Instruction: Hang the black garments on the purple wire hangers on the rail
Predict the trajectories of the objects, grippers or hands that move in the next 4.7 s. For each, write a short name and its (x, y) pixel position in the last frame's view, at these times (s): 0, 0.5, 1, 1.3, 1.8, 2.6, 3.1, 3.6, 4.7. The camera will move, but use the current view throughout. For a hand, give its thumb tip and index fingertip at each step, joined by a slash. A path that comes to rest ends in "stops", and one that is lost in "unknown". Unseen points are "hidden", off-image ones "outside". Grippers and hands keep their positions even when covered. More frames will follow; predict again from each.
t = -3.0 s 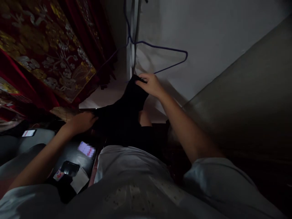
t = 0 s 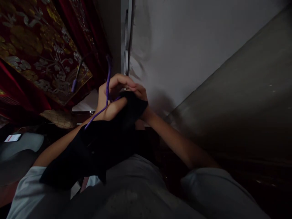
black garment: (105, 140) (108, 133) (123, 82) (129, 95) (120, 98) (129, 94) (131, 91) (128, 96) (129, 115)
purple wire hanger: (106, 106) (113, 103) (127, 54) (131, 66) stops
left hand: (139, 97)/(136, 91) (125, 108)/(119, 90) (110, 113)/(107, 110) (112, 120)/(110, 121) (116, 129)/(114, 130) (124, 130)/(124, 127) (124, 125)/(123, 125) (127, 106)/(126, 101) unknown
right hand: (125, 104)/(124, 88) (142, 113)/(137, 95) (156, 81)/(164, 44) (159, 100)/(167, 76) (126, 113)/(128, 123) (122, 123)/(124, 129) (127, 101)/(126, 108) (142, 58)/(130, 77) (138, 111)/(139, 116)

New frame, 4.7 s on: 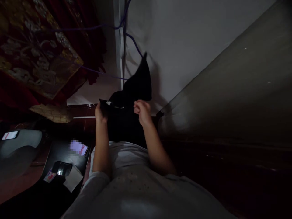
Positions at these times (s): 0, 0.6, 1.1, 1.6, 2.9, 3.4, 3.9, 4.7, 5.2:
black garment: (127, 106) (129, 115) (135, 120) (121, 104) (140, 86) (137, 83) (145, 90) (119, 101) (124, 84)
purple wire hanger: (107, 52) (107, 52) (107, 52) (107, 52) (131, 39) (129, 42) (125, 25) (110, 65) (124, 47)
right hand: (136, 102)/(137, 107) (122, 108)/(126, 101) (147, 94)/(144, 93) (132, 63)/(132, 68) unknown

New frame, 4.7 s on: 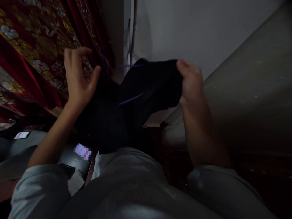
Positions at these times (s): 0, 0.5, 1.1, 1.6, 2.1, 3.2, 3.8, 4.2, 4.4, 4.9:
black garment: (125, 106) (130, 93) (130, 92) (130, 94) (131, 93) (131, 92) (125, 88) (131, 96) (132, 109) (132, 119)
purple wire hanger: (123, 79) (132, 68) (130, 66) stops
left hand: (101, 70)/(96, 63) (126, 108)/(125, 102) (130, 117)/(130, 115) (131, 123)/(130, 121) (133, 125)/(133, 122) (129, 92)/(128, 88) (71, 84)/(82, 82) (101, 103)/(103, 106) (116, 104)/(115, 107) (136, 112)/(136, 110)
right hand: (175, 60)/(170, 67) (185, 71)/(177, 73) (171, 91)/(180, 82) (130, 123)/(133, 124) (133, 123)/(135, 127) (136, 71)/(134, 82) (132, 105)/(133, 110) (146, 109)/(148, 114) (147, 116)/(150, 121) (129, 119)/(133, 109)

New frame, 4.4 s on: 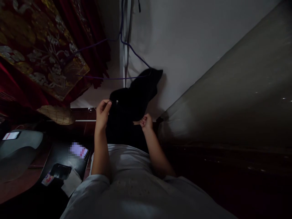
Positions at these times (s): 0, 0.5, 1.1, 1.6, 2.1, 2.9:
black garment: (129, 106) (129, 118) (136, 127) (130, 107) (122, 108) (121, 106)
purple wire hanger: (115, 60) (115, 60) (115, 60) (115, 60) (115, 60) (131, 61)
left hand: (112, 102)/(111, 104) (134, 111)/(134, 109) (134, 132)/(135, 131) (104, 115)/(104, 114) (87, 103)/(85, 107) (96, 63)/(97, 68)
right hand: (145, 113)/(148, 119) (126, 117)/(131, 106) (148, 120)/(146, 122) (165, 67)/(163, 61) (144, 74)/(151, 80) (144, 77)/(151, 83)

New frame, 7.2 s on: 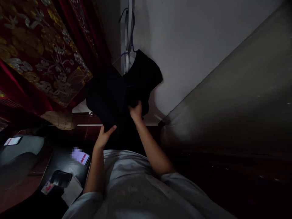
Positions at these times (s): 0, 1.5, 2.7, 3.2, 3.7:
black garment: (120, 97) (125, 96) (132, 98) (131, 100) (133, 96)
left hand: (115, 124)/(112, 122) (125, 125)/(127, 128) (138, 72)/(135, 74) (140, 68)/(138, 71) (102, 104)/(106, 108)
right hand: (127, 106)/(134, 102) (126, 121)/(128, 126) (136, 72)/(135, 85) (132, 81)/(132, 92) (134, 107)/(134, 114)

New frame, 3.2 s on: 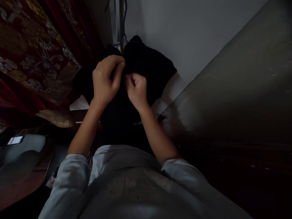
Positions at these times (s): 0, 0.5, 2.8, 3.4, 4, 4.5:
black garment: (123, 94) (128, 90) (130, 123) (129, 112) (132, 113) (124, 105)
purple wire hanger: (122, 45) (122, 45) (122, 45) (122, 45) (122, 45) (143, 51)
left hand: (129, 59)/(128, 64) (98, 100)/(101, 104) (110, 119)/(115, 108) (109, 119)/(102, 119) (106, 118)/(106, 117) (96, 75)/(102, 71)
right hand: (124, 74)/(126, 86) (129, 102)/(129, 108) (137, 107)/(134, 109) (142, 79)/(135, 72) (148, 79)/(149, 82) (150, 80)/(153, 84)

